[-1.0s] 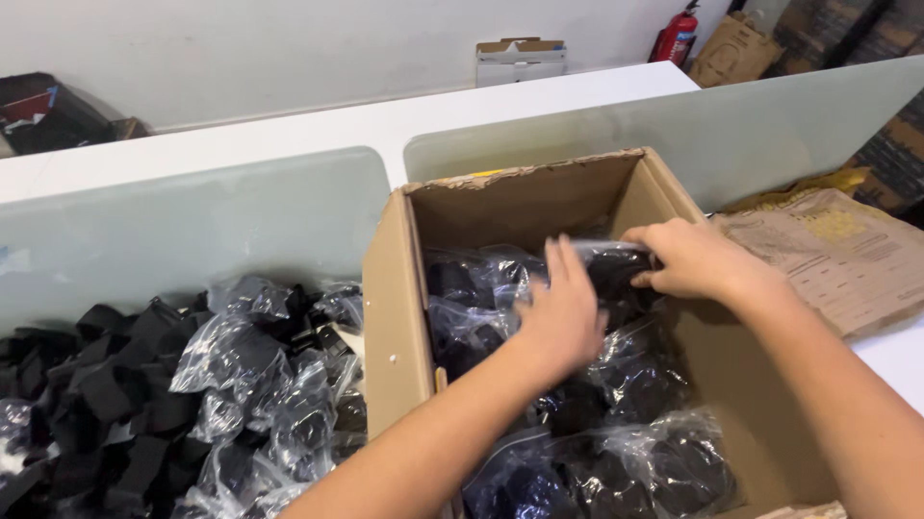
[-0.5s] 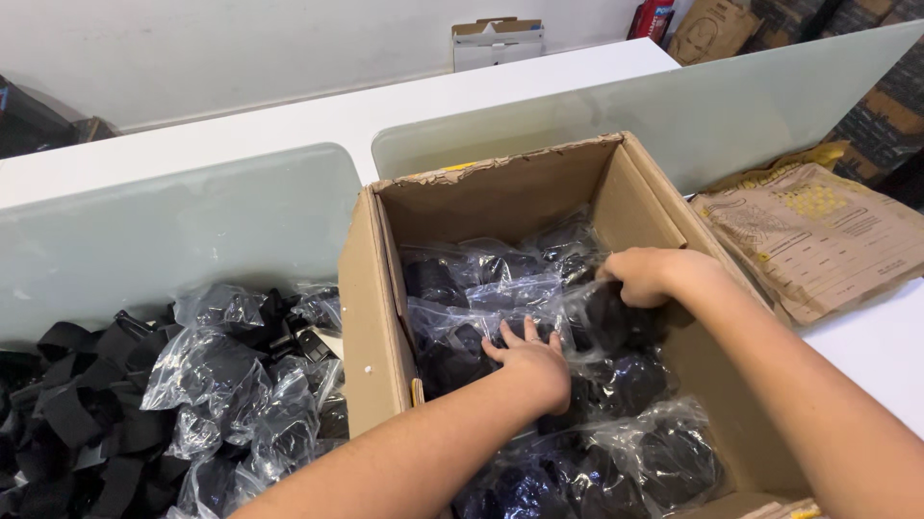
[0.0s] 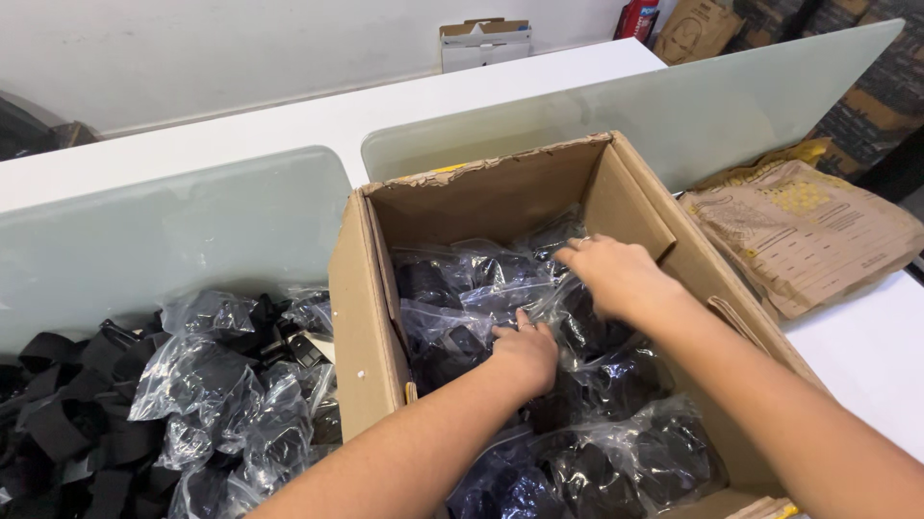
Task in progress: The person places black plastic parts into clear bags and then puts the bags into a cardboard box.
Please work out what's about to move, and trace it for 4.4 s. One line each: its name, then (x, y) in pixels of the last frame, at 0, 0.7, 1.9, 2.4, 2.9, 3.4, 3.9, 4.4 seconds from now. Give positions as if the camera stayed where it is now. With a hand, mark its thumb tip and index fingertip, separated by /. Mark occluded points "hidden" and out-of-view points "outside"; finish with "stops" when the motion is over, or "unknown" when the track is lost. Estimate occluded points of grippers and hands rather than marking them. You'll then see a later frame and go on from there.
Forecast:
clear zip bag of black parts: (214, 316) (214, 316) (214, 316) (214, 316) (201, 311) (216, 308) (235, 376) (222, 393)
left hand: (538, 372)/(530, 322) (484, 336)/(474, 320) (378, 343)/(339, 285) (178, 382)/(139, 369) (178, 335)/(160, 336) (176, 304)/(178, 307) (189, 373)/(184, 358) (156, 399)/(177, 382)
right hand: (608, 306)/(562, 256) (612, 331)/(565, 278) (440, 317)/(428, 275) (173, 401)/(150, 313) (221, 339)/(211, 277) (230, 353)/(218, 294) (197, 325)/(225, 335) (198, 377)/(205, 372)

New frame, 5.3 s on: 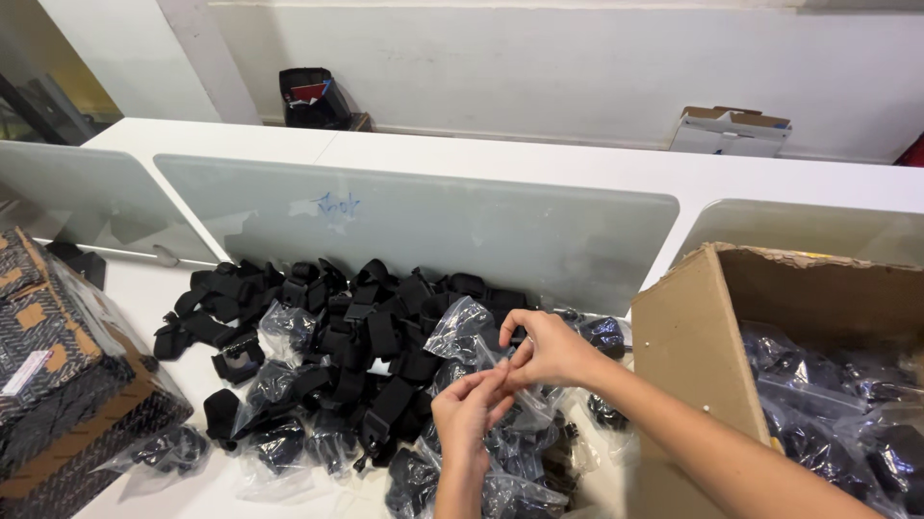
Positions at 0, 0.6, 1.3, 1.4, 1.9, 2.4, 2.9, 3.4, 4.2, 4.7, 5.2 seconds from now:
clear zip bag of black parts: (523, 399) (518, 392) (526, 402) (533, 397) (520, 402) (495, 382) (475, 386) (448, 396) (500, 410) (507, 394) (501, 395)
left hand: (498, 367)/(501, 372) (489, 362)/(494, 358) (513, 383)/(511, 380) (512, 389)/(511, 387) (477, 380)/(476, 380) (430, 385)/(477, 386) (424, 391)/(459, 367) (417, 390)/(443, 373) (410, 383)/(414, 370) (475, 413)/(458, 393) (444, 395)/(437, 378)
right hand: (506, 378)/(510, 345) (510, 352)/(511, 303) (526, 369)/(533, 342) (531, 353)/(544, 333) (541, 349)/(524, 353) (505, 348)/(487, 339) (501, 419)/(468, 344) (495, 459)/(476, 395) (512, 388)/(508, 379) (524, 371)/(517, 365) (526, 362)/(519, 352)

